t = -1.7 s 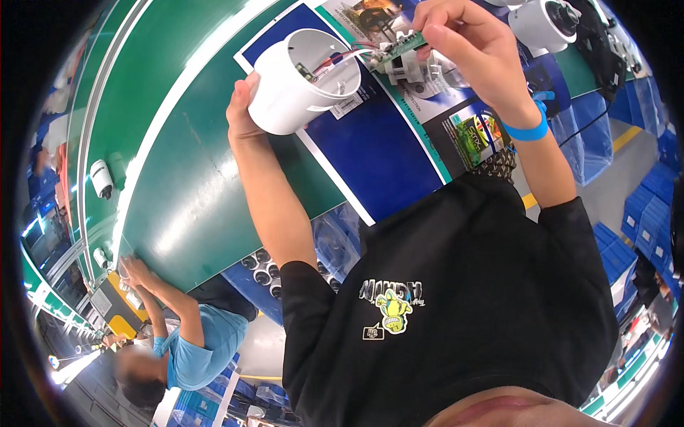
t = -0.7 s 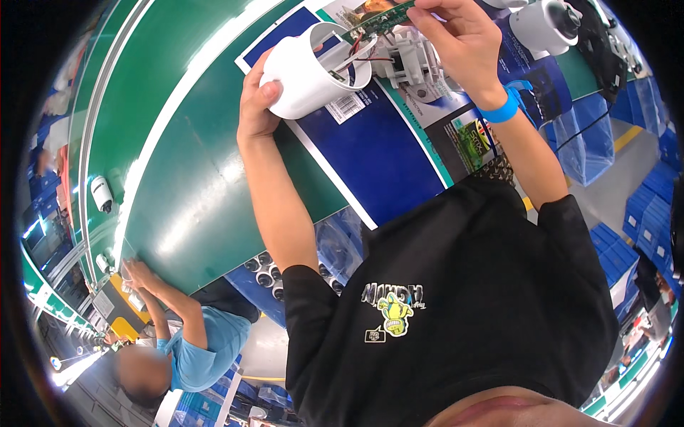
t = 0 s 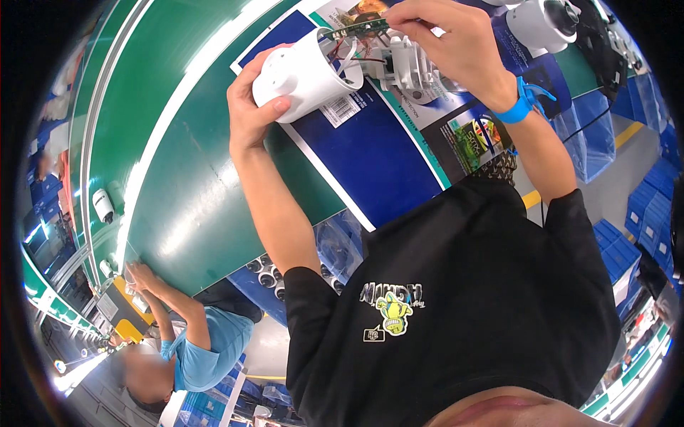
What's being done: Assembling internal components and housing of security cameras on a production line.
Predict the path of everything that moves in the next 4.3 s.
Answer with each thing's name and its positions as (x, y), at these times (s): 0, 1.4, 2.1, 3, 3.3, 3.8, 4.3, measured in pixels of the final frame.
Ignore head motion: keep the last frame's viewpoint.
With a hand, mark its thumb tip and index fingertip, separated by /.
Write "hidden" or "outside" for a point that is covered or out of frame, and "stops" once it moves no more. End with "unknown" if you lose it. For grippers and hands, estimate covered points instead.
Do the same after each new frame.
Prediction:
white cylindrical housing: (306, 77) (309, 93) (326, 98) (342, 92) (345, 92) (348, 87) (337, 83)
narrow green circuit board: (358, 29) (343, 49) (355, 58) (358, 59) hidden hidden hidden
left hand: (288, 100)/(282, 50) (285, 110)/(282, 62) (305, 118)/(305, 65) (313, 93)/(320, 69) (319, 93)/(327, 71) (336, 89)/(335, 70) (327, 84)/(326, 63)
right hand: (405, 20)/(398, 12) (374, 43)/(372, 31) (376, 55)/(360, 39) (359, 59)/(360, 48) (362, 57)/(353, 44) outside unknown

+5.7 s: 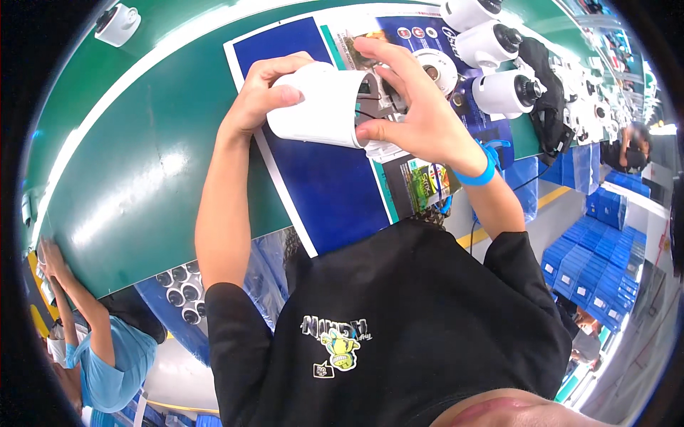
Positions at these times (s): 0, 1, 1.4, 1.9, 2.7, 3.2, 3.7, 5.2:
white cylindrical housing: (321, 105) (320, 103) (318, 100) (315, 99) (298, 114) (303, 113) (294, 108) (345, 77)
white ribbed motor assembly: (387, 139) (402, 132) (401, 124) (396, 105) (374, 128) (373, 113) (368, 109) (300, 71)
left hand: (298, 95)/(319, 81) (293, 91)/(312, 77) (295, 91)/(314, 72) (294, 83)/(313, 70) (277, 59)/(304, 74) (289, 59)/(308, 76) (269, 62)/(299, 69) (345, 86)/(299, 19)
right hand: (358, 126)/(359, 44) (386, 152)/(423, 117) (385, 149)/(422, 110) (381, 139)/(404, 74) (387, 145)/(375, 167) (391, 157)/(404, 79) (365, 183)/(391, 68) (317, 115)/(360, 60)

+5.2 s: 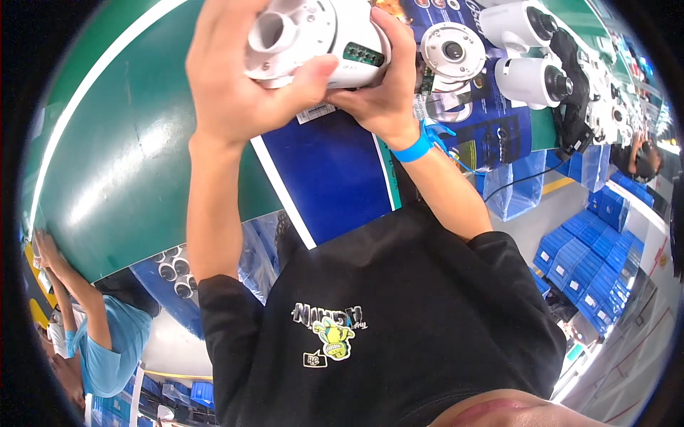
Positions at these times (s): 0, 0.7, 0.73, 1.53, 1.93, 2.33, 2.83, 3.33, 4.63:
white cylindrical housing: (347, 45) (377, 44) (381, 43) (368, 62) (332, 58) (286, 72) (256, 55) (242, 52) outside
white ribbed motor assembly: (286, 37) (309, 69) (314, 72) (333, 80) (332, 61) (325, 61) (303, 16) (317, 17) hidden
left hand: (346, 57)/outside (375, 92)/outside (375, 103)/outside (377, 128)/(321, 14) (388, 121)/outside (400, 52)/(403, 21) outside (435, 29)/outside unknown
right hand: (312, 87)/(367, 25) (322, 65)/(413, 19) (322, 65)/(413, 17) (351, 50)/(442, 37) (339, 55)/(424, 23) (307, 96)/(374, 30) (306, 93)/(351, 34) (312, 95)/(332, 45) (289, 65)/(277, 70)

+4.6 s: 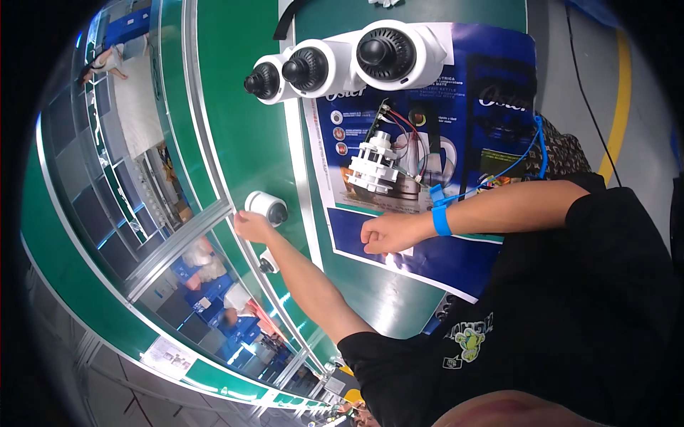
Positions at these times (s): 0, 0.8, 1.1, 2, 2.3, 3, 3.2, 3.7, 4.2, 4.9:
white cylindrical housing: (271, 80) (267, 102) (343, 223) (345, 243) (346, 241) (349, 238) (352, 240) (371, 231) (398, 218) (398, 232)
narrow green circuit board: hidden hidden hidden hidden (400, 211) (396, 222) (396, 222) (398, 235) (388, 267) (402, 288)
left hand: (238, 209)/(237, 211) (255, 111)/(243, 106) (343, 261)/(315, 230) (350, 267)/(324, 227) unknown
right hand: (365, 252)/(369, 245) (365, 247)/(361, 239) (364, 271)/(352, 233) (426, 180)/(414, 163) (442, 236)/(426, 232) (381, 142)/(359, 134) (392, 195)/(383, 195) (404, 213)/(393, 213) (409, 258)/(395, 255) (433, 277)/(421, 276)

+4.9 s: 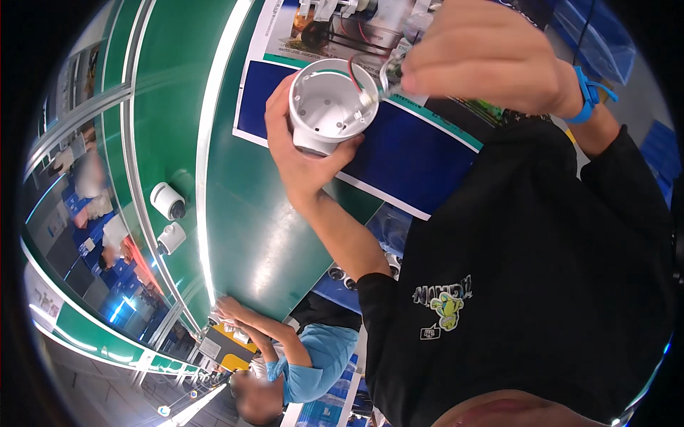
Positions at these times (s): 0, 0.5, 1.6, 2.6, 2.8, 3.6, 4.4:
white cylindrical housing: (331, 106) (351, 101) (352, 101) (349, 101) (350, 104) (349, 106) (340, 104)
narrow green circuit board: (383, 85) (407, 98) (406, 97) (387, 108) (419, 106) (412, 111) (407, 99)
left hand: (361, 132)/(294, 79) (369, 136)/(323, 73) (369, 134)/(325, 70) (369, 134)/(324, 72) (370, 136)/(327, 73) (367, 142)/(320, 78) (360, 136)/(315, 74)
right hand: (456, 69)/(432, 64) (445, 97)/(431, 83) (450, 90)/(430, 83) (424, 114)/(399, 100) (437, 123)/(411, 98) (437, 108)/(434, 92) (435, 87)/(430, 76)

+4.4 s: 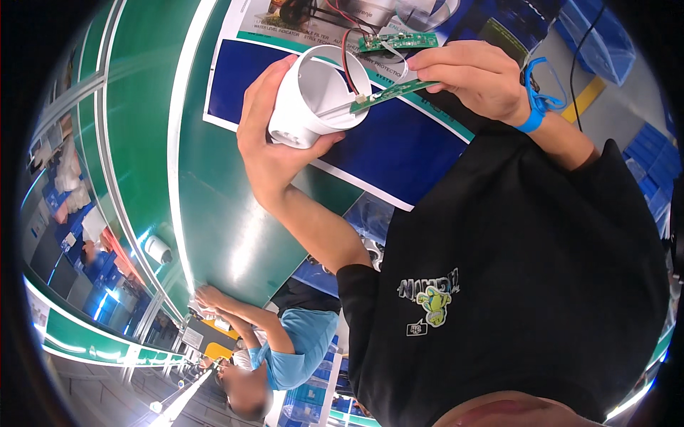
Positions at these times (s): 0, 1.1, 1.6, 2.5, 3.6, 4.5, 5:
white cylindrical housing: (318, 96) hidden (304, 84) (319, 79) (308, 62) (311, 60) (301, 57)
narrow green circuit board: (393, 93) (360, 68) (364, 66) (350, 87) (346, 65) hidden hidden
green circuit board with components: (398, 43) (398, 43) (398, 43) (358, 37) (388, 41) (373, 2) (368, 9)
right hand: (426, 80)/(421, 69) (403, 53)/(390, 37) (436, 67)/(425, 45) (381, 76)/(388, 53) (405, 75)/(417, 48) (408, 3)/(409, 15) (401, 3)/(409, 8)

